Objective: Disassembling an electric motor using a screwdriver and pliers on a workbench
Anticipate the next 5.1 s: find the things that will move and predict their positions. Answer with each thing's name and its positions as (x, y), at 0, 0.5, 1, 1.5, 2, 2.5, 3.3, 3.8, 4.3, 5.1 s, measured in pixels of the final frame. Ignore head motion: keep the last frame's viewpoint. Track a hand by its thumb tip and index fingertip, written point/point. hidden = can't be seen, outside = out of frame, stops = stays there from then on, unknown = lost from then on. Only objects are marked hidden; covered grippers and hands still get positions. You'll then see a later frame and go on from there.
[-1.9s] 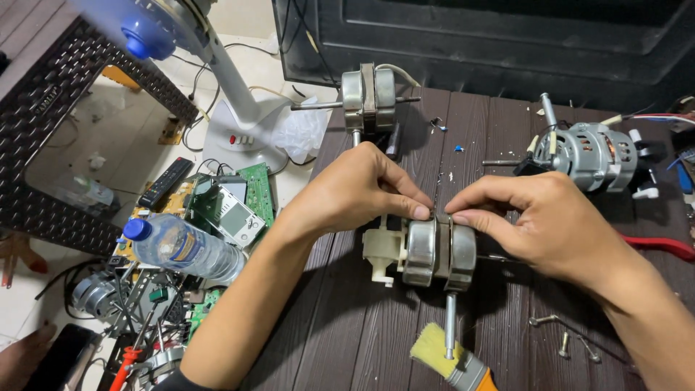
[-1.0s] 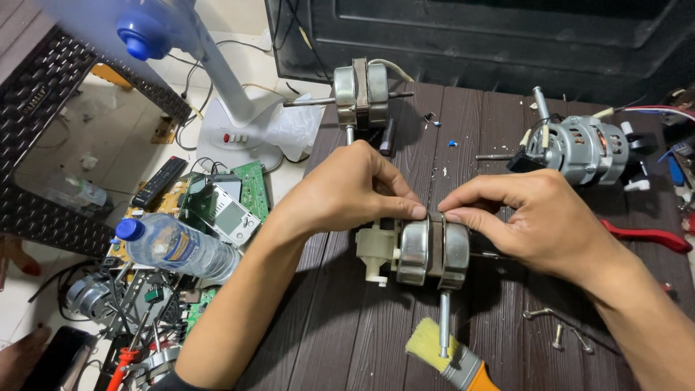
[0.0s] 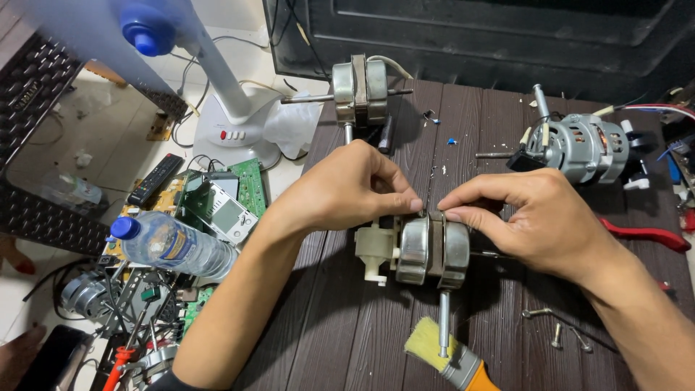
silver fan motor with cream plastic gearbox: (430, 251) (430, 250) (431, 250) (430, 250) (430, 250) (432, 251) (431, 252) (436, 251) (443, 254) (455, 256)
small red-handled screwdriver: (664, 286) (664, 286) (664, 286) (664, 286) (664, 286) (664, 286) (664, 286) (664, 286) (667, 381) outside
left hand: (413, 208)/(404, 211) (413, 211)/(411, 210) (419, 201)/(394, 219) (438, 181)/(419, 207) (452, 200)/(418, 190) (406, 210)/(416, 203) (413, 215)/(413, 202) (427, 214)/(421, 212) (454, 211)/(437, 209) (469, 285)/(460, 224)
right hand: (458, 217)/(445, 206) (457, 216)/(446, 207) (457, 218)/(445, 206) (462, 218)/(447, 206) (459, 217)/(443, 203) (460, 216)/(448, 208) (459, 219)/(444, 206) (508, 220)/(484, 198) (645, 374)/(652, 352) (650, 387)/(654, 363)

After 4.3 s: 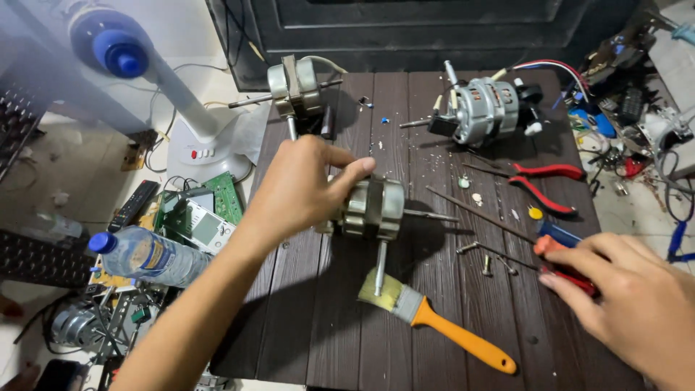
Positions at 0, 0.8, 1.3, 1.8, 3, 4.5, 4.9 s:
small red-handled screwdriver: (554, 273) (551, 264) (462, 245) (444, 240) (444, 236) (450, 218) (451, 222)
left hand: (369, 168)/(359, 172) (388, 225)/(373, 177) (392, 226)/(371, 178) (391, 224)/(368, 180) (389, 223)/(363, 181) (387, 216)/(362, 173) (389, 215)/(364, 172)
right hand: (553, 278)/(555, 259) (542, 279)/(541, 260) (460, 253)/(445, 226) (450, 246)/(437, 221) (453, 236)/(435, 221) (460, 242)/(458, 216) (462, 246)/(460, 219)

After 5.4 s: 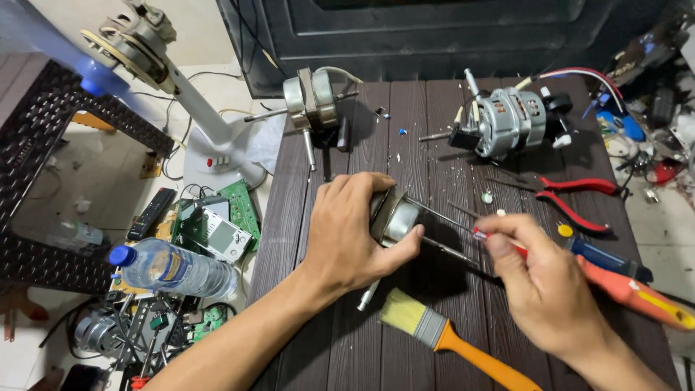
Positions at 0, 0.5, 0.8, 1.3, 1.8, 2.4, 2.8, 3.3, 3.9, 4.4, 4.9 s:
small red-handled screwdriver: (483, 235) (481, 228) (483, 226) (479, 236) (480, 232) (478, 229) (478, 229) (472, 223) (464, 218) (454, 215) (442, 207)
right hand: (495, 244)/(483, 230) (492, 237)/(491, 240) (499, 233)/(499, 256) (498, 232)/(495, 271) (496, 232)/(489, 258) (488, 233)/(481, 235) (491, 224)/(478, 245) (483, 224)/(468, 243) (470, 215)/(451, 223) (460, 218)/(450, 226) (459, 212)/(451, 194)

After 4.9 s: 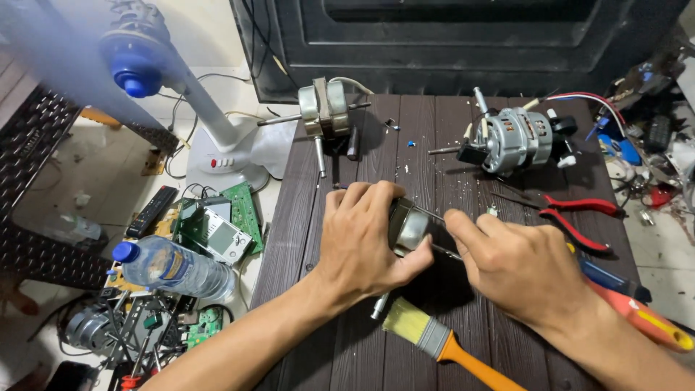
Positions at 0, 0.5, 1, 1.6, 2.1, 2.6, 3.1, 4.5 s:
silver fan motor with cream plastic gearbox: (404, 227) (400, 222) (405, 227) (402, 220) (392, 221) (410, 196) (392, 231) (396, 248)
small red-handled screwdriver: (451, 224) (447, 218) (446, 221) (473, 197) (464, 232) (522, 220) (480, 243) (513, 246)
left hand: (428, 241)/(399, 198) (425, 237)/(394, 196) (426, 240)/(397, 197) (444, 235)/(396, 189) (393, 196)/(366, 193) (418, 187)/(392, 136) (392, 272)/(383, 190) (423, 272)/(404, 226)
right hand: (467, 229)/(460, 212) (456, 220)/(460, 214) (457, 228)/(455, 222) (487, 205)/(481, 198) (451, 240)/(453, 242) (477, 223)/(475, 231) (448, 241)/(455, 242) (521, 255)/(521, 251)

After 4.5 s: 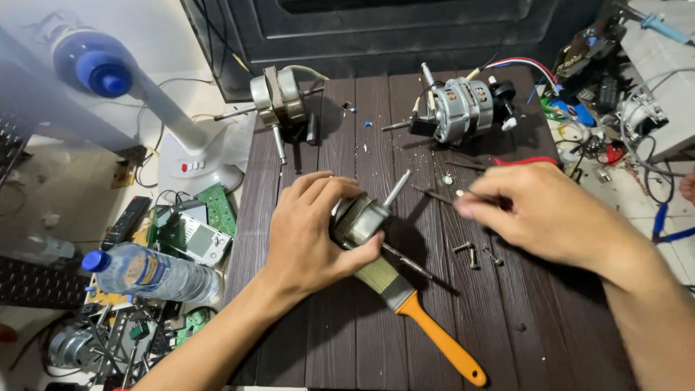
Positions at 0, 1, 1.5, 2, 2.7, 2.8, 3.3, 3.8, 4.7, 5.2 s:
silver fan motor with cream plastic gearbox: (356, 220) (335, 218) (341, 219) stops
small red-handled screwdriver: (462, 204) (408, 186) (401, 206) (408, 211) (404, 218) (404, 220) (399, 214) (403, 218) (412, 213) (420, 196)
long silver screw: (463, 247) (363, 192) (359, 205) (357, 206) (356, 211) (358, 212) (356, 210) (358, 216) (357, 205) (369, 196)
left hand: (378, 237)/(356, 196) (358, 213)/(337, 180) (349, 212)/(349, 204) (347, 209)/(343, 203) (349, 213)/(346, 208) (350, 212)/(346, 207) (342, 205)/(344, 206) (348, 215)/(347, 210) (345, 209)/(344, 202) (324, 198)/(328, 185)
right hand: (468, 211)/(470, 209) (375, 205)/(367, 184) (374, 221)/(367, 206) (375, 216)/(370, 209) (374, 233)/(368, 216) (372, 223)/(371, 221) (367, 228)/(360, 214) (374, 229)/(368, 214) (373, 213)/(367, 205) (385, 207)/(379, 196)

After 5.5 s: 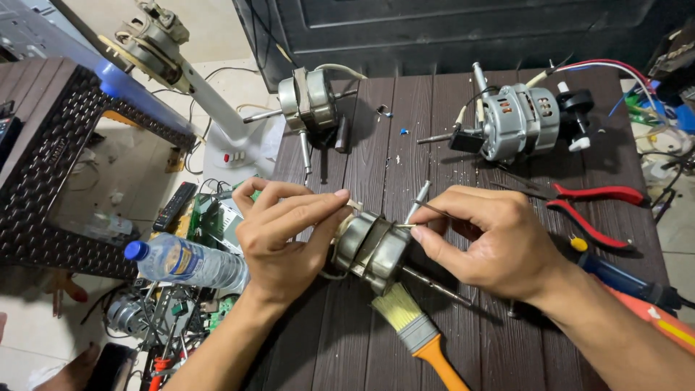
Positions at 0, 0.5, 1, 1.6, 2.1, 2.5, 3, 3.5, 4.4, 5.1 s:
small red-handled screwdriver: (462, 223) (460, 222) (449, 219) (448, 206) (444, 199) (437, 200) (444, 200) (448, 214) (454, 227) (451, 228)
left hand: (345, 210)/(348, 197) (359, 217)/(360, 207) (358, 218)/(360, 201) (356, 216)/(362, 206) (349, 221)/(357, 214) (351, 222)/(357, 221) (353, 221)/(359, 218) (353, 221)/(361, 220) (351, 224)/(357, 225) (360, 228)/(359, 225)
right hand: (425, 234)/(418, 225) (415, 235)/(409, 225) (410, 230)/(399, 225) (412, 219)/(404, 217) (411, 217)/(404, 215) (407, 219)/(403, 219) (410, 220)/(408, 223) (413, 218)/(405, 216) (419, 231)/(407, 218) (419, 231)/(407, 220)

